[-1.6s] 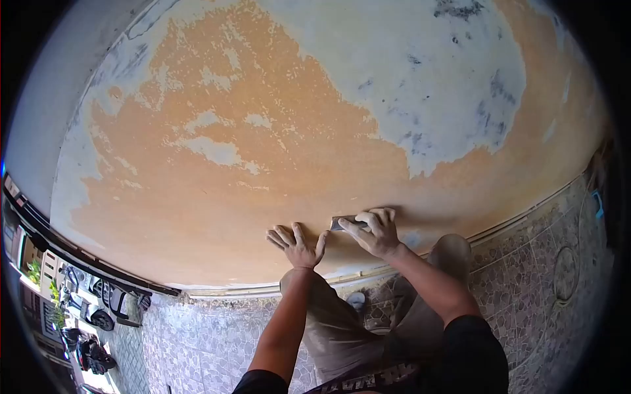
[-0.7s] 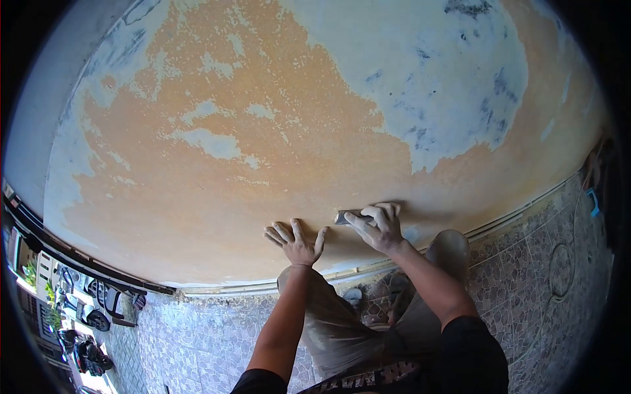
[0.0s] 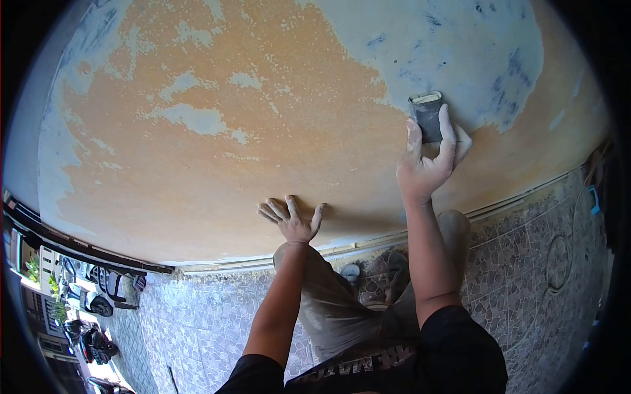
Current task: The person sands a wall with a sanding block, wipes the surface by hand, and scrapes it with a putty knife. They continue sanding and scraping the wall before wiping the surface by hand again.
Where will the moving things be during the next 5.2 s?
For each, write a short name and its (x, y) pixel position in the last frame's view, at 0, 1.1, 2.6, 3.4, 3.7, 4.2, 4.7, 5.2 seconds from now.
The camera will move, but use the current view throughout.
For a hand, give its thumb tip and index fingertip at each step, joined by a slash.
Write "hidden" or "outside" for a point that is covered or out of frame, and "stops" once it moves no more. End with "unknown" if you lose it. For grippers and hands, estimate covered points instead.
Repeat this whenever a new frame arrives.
wooden sanding block wrapped in dark gray sandpaper: (428, 118) (357, 189) (435, 119) (420, 130) (350, 189) (378, 163) (381, 154) (388, 145)
right hand: (400, 124)/(433, 108) (357, 190)/(357, 178) (410, 122)/(443, 109) (399, 135)/(431, 119) (349, 193)/(345, 179) (370, 171)/(383, 153) (370, 162)/(387, 145) (372, 152)/(395, 134)

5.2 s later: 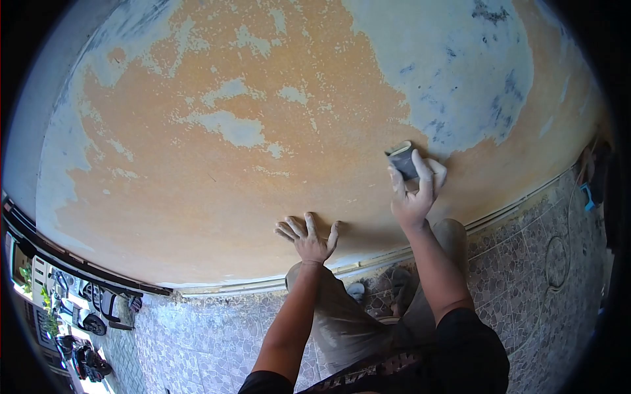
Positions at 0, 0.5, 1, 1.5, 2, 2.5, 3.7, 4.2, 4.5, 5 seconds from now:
wooden sanding block wrapped in dark gray sandpaper: (405, 162) (432, 138) (444, 137) (444, 136) (433, 148) (381, 185) (438, 138) (382, 183) (438, 145) (446, 137)
left hand: (336, 225)/(305, 211) (336, 228)/(305, 211) (343, 214)/(314, 200) (341, 214)/(315, 202) (335, 220)/(313, 206) (336, 218)/(308, 205) (335, 222)/(309, 211) unknown
right hand: (390, 169)/(413, 151) (411, 143)/(442, 126) (422, 142)/(453, 127) (426, 143)/(456, 126) (415, 153)/(444, 139) (373, 193)/(384, 178) (419, 140)/(448, 128) (371, 191)/(387, 175) (419, 150)/(448, 137) (425, 139)/(456, 129)

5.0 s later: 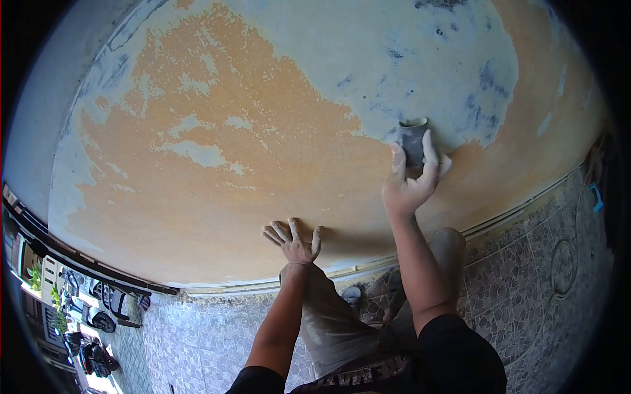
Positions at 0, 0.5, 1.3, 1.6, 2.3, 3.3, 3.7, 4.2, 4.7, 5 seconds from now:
wooden sanding block wrapped in dark gray sandpaper: (414, 143) (333, 188) (431, 162) (375, 200) (387, 199) (342, 229) (344, 226) (338, 222) (375, 191) (338, 225)
right hand: (391, 147)/(424, 133) (331, 199)/(336, 182) (403, 170)/(431, 158) (368, 209)/(379, 193) (373, 204)/(396, 193) (339, 233)/(345, 220) (337, 230)/(344, 219) (333, 228)/(340, 215) (361, 198)/(384, 182) (334, 229)/(339, 217)

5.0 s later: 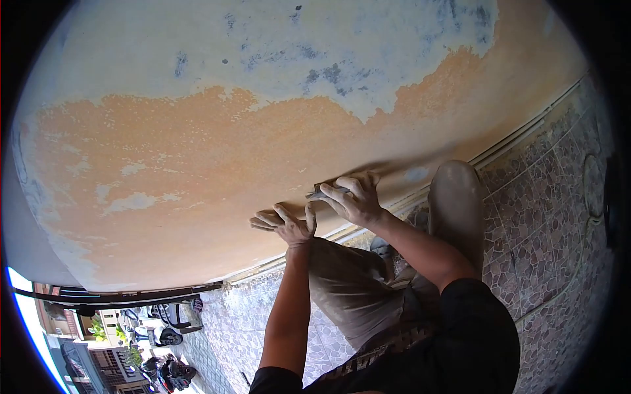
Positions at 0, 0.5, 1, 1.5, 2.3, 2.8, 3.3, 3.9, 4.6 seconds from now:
wooden sanding block wrapped in dark gray sandpaper: (325, 193) (327, 165) (351, 141) (347, 145) (361, 131) (391, 120) (384, 132) (387, 128) (334, 196)
right hand: (324, 196)/(322, 186) (325, 178)/(329, 157) (334, 158)/(352, 134) (337, 158)/(353, 137) (342, 146)/(372, 119) (366, 132)/(401, 107) (368, 139)/(399, 118) (369, 141)/(389, 119) (332, 201)/(341, 154)

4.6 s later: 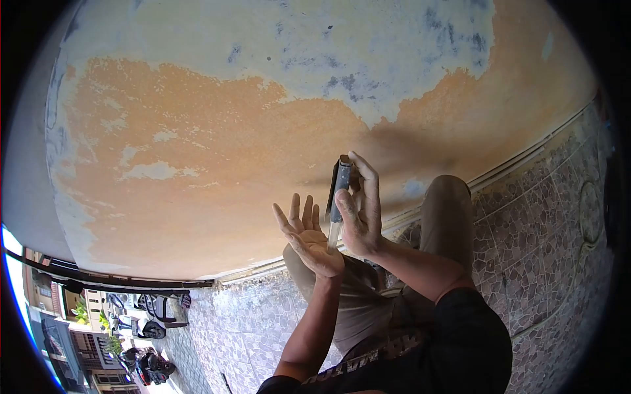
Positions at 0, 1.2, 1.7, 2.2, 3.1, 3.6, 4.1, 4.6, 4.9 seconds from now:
wooden sanding block wrapped in dark gray sandpaper: (339, 190) (323, 196) (348, 182) (415, 111) (436, 105) (400, 141) (352, 171) (336, 190) (376, 148)
left hand: (283, 237)/(273, 205) (320, 219)/(326, 205) (316, 218)/(329, 199) (301, 215)/(270, 198) (318, 213)/(281, 201) (313, 209)/(273, 203) stops
right hand: (338, 194)/(349, 155) (326, 198)/(328, 178) (351, 187)/(350, 166) (400, 123)/(415, 111) (399, 118)/(436, 105) (380, 147)/(408, 131) (346, 180)/(356, 163) (333, 197)/(331, 184) (361, 157)/(385, 139)

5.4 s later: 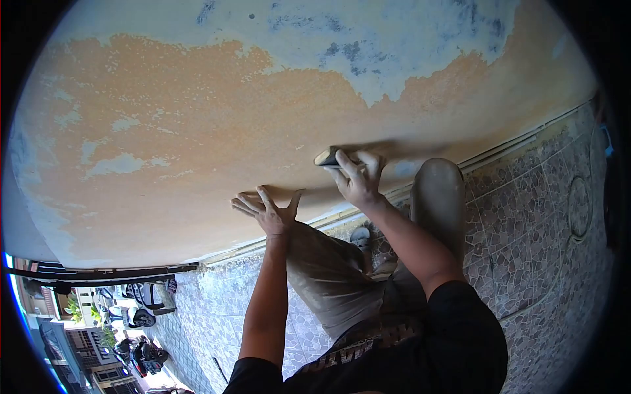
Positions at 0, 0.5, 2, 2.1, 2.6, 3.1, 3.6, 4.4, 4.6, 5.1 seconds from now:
wooden sanding block wrapped in dark gray sandpaper: (332, 160) (317, 179) (369, 119) (350, 136) (317, 175) (315, 177) (311, 164) (311, 169) (359, 121) (338, 147)
right hand: (329, 168)/(337, 153) (316, 186)/(312, 172) (347, 132)/(372, 110) (338, 145)/(358, 127) (315, 182)/(313, 170) (312, 186)/(309, 172) (313, 173)/(315, 154) (312, 177)/(313, 159) (339, 132)/(367, 108) (329, 155)/(344, 136)

